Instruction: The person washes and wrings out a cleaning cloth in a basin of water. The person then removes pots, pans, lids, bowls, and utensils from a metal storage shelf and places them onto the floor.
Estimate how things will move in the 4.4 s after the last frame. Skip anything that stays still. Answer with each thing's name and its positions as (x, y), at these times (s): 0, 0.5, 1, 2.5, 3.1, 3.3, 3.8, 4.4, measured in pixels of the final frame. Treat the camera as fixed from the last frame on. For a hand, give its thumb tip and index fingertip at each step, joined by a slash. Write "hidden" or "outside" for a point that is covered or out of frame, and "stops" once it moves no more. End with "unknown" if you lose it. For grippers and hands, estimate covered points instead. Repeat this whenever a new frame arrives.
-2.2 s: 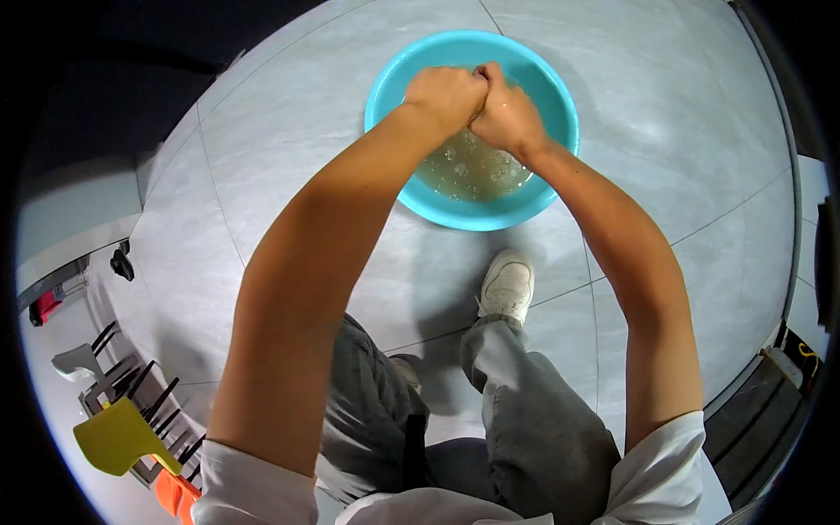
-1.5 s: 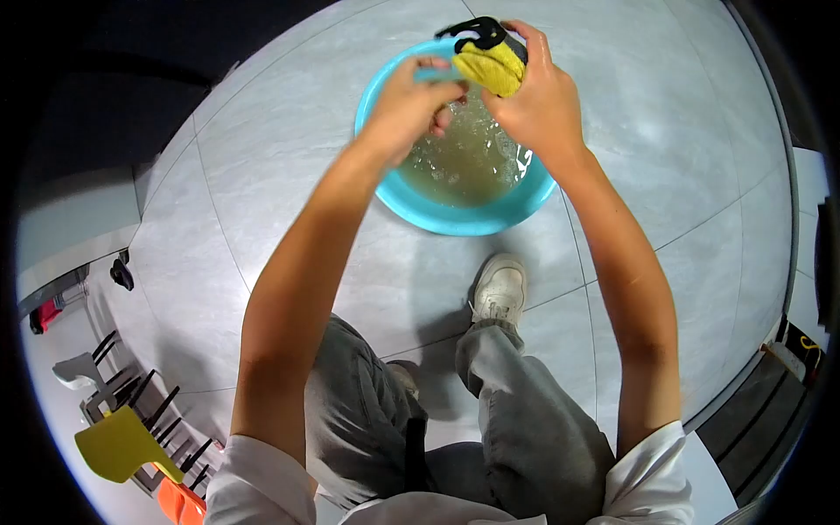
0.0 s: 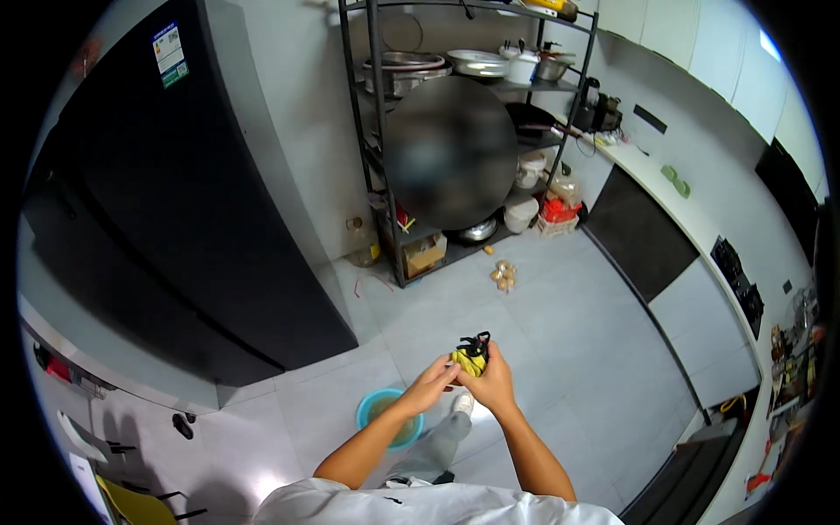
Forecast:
yellow and black cleaning cloth: (471, 357) (533, 270) (589, 228) (499, 178) (484, 138) (484, 138) (488, 132) (487, 117)
steel pot stacked with pink colander and bowl: (404, 71) (404, 71) (404, 71) (404, 71) (404, 71) (412, 74) (417, 71) (441, 73)
left hand: (458, 370)/(460, 359) (494, 293)/(489, 289) (661, 179)/(653, 168) (484, 147)/(477, 146) (414, 66)/(409, 87) (411, 72)/(409, 91) (410, 77)/(414, 84) (431, 85)/(428, 92)
right hand: (455, 367)/(476, 346) (526, 278)/(534, 265) (587, 237)/(586, 225) (494, 156)/(492, 158) (479, 122)/(477, 122) (480, 124)/(477, 124) (485, 117)/(483, 117) (486, 101)/(484, 96)

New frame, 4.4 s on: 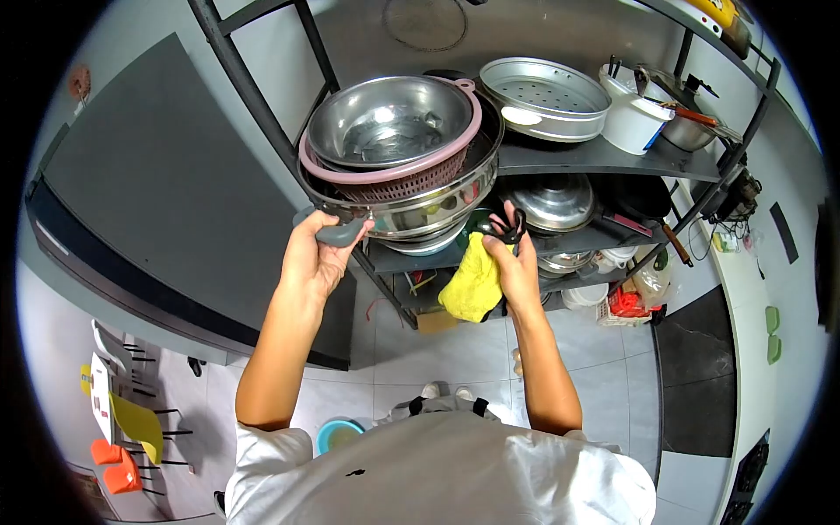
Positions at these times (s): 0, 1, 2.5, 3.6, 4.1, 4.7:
yellow and black cleaning cloth: (474, 280) (459, 440) (549, 450) (597, 411) (579, 284) (569, 161)
steel pot stacked with pink colander and bowl: (399, 155) (396, 323) (557, 413) (571, 412) stops
left hand: (331, 219)/(345, 218) (319, 423)/(306, 417) (532, 414)/(532, 409) (599, 390)/(599, 385) (571, 207)/(551, 194) (508, 87)/(497, 114)
right hand: (486, 241)/(504, 209) (473, 417)/(493, 383) (559, 442)/(559, 442) (606, 393)/(610, 383) (596, 242)/(594, 222) (592, 109)/(568, 122)

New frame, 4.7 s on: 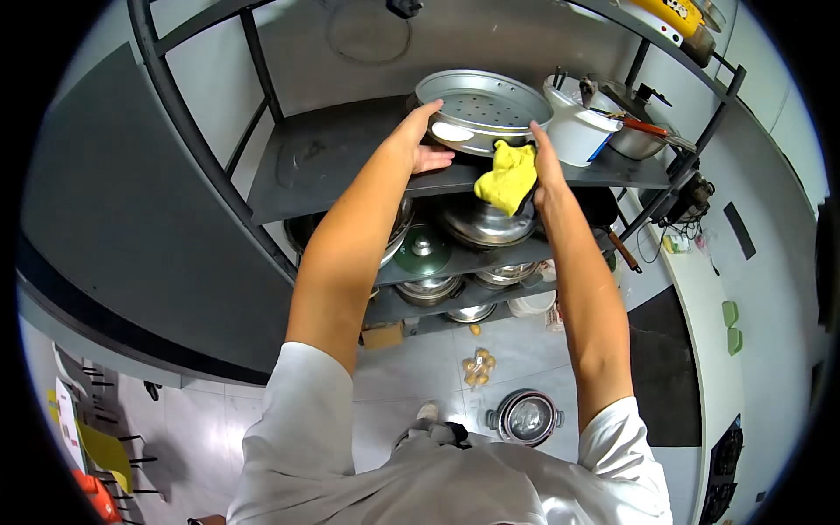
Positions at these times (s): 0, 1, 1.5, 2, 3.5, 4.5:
yellow and black cleaning cloth: (507, 179) (506, 439) (502, 486) (498, 491) (495, 185) (456, 221)
aluminium steamer basket with white handles: (482, 112) (517, 349) (502, 416) (527, 421) stops
stack of perforated steamer plates with metal ring: (462, 130) (462, 130) hidden hidden (467, 120) (419, 145)
left hand: (444, 103)/(434, 131) (475, 371)/(454, 351) (486, 420)/(473, 414) (513, 426)/(505, 420) (419, 122)/(400, 124) (368, 153)/(371, 152)
right hand: (532, 123)/(506, 138) (523, 406)/(521, 399) (521, 468)/(519, 471) (509, 477)/(508, 482) (512, 140)/(504, 146) (465, 173)/(463, 177)

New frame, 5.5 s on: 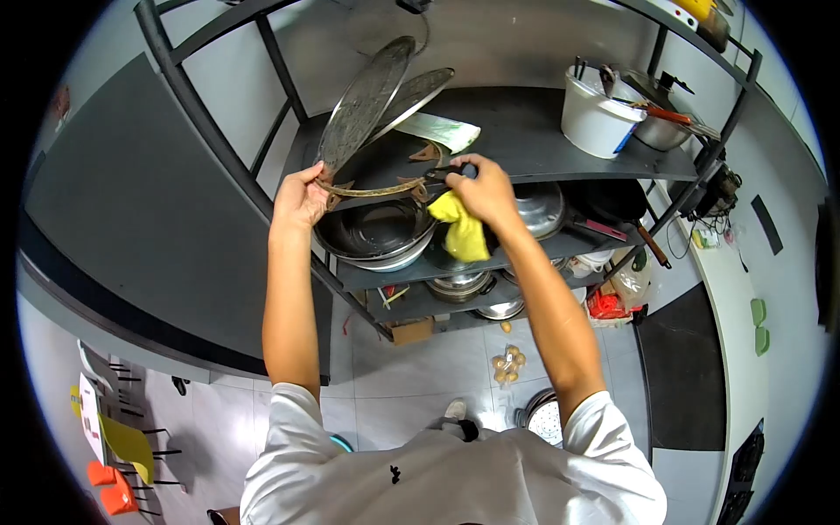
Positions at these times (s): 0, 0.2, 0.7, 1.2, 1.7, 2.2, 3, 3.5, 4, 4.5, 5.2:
yellow and black cleaning cloth: (462, 228) (475, 205) (521, 199) (536, 209) (457, 230) (452, 253) (528, 413) (503, 483) (525, 481) (517, 482) (601, 409)
stack of perforated steamer plates with metal ring: (378, 125) (371, 124) (373, 134) (381, 152) (381, 166) (393, 167) (570, 344) (539, 453) (550, 461) (554, 467) (554, 467)
flat white and green packet: (440, 130) (441, 129) (506, 122) (519, 131) stops
left hand: (320, 163)/(324, 160) (318, 167)/(322, 164) (320, 177)/(326, 174) (324, 186)/(326, 182) (322, 191)/(325, 187) (336, 202)/(330, 182) (521, 333)/(527, 321) (512, 438)/(513, 434) (529, 449)/(530, 446) (532, 459)/(528, 453) (595, 392)/(596, 384)
right hand: (446, 178)/(451, 165) (444, 174)/(450, 152) (534, 157)/(534, 147) (531, 167)/(547, 157) (445, 166)/(438, 189) (448, 206)/(448, 197) (551, 395)/(557, 390) (516, 477)/(514, 477) (536, 479)/(535, 479) (531, 480)/(530, 482) (622, 390)/(617, 390)

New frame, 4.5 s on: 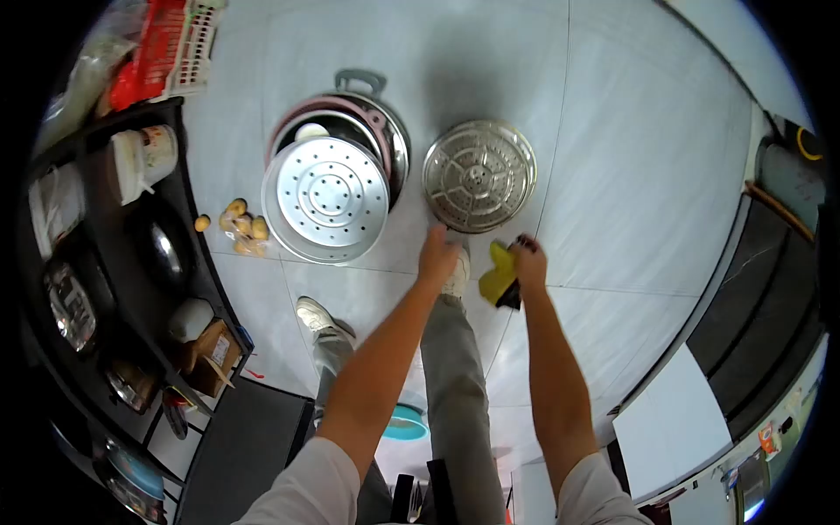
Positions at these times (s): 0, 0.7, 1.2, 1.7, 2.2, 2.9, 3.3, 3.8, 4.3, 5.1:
yellow and black cleaning cloth: (501, 276) hidden hidden hidden hidden hidden hidden (508, 523) (487, 331) (450, 402)
white plastic bucket of utensils: hidden hidden hidden hidden hidden hidden hidden outside (477, 282) (458, 265)

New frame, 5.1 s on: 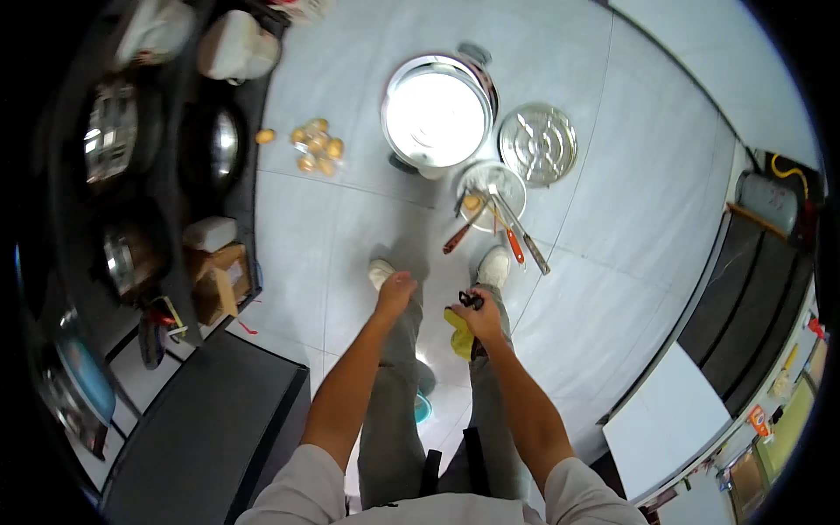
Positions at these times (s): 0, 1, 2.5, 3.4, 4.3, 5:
yellow and black cleaning cloth: (462, 329) hidden hidden hidden hidden outside

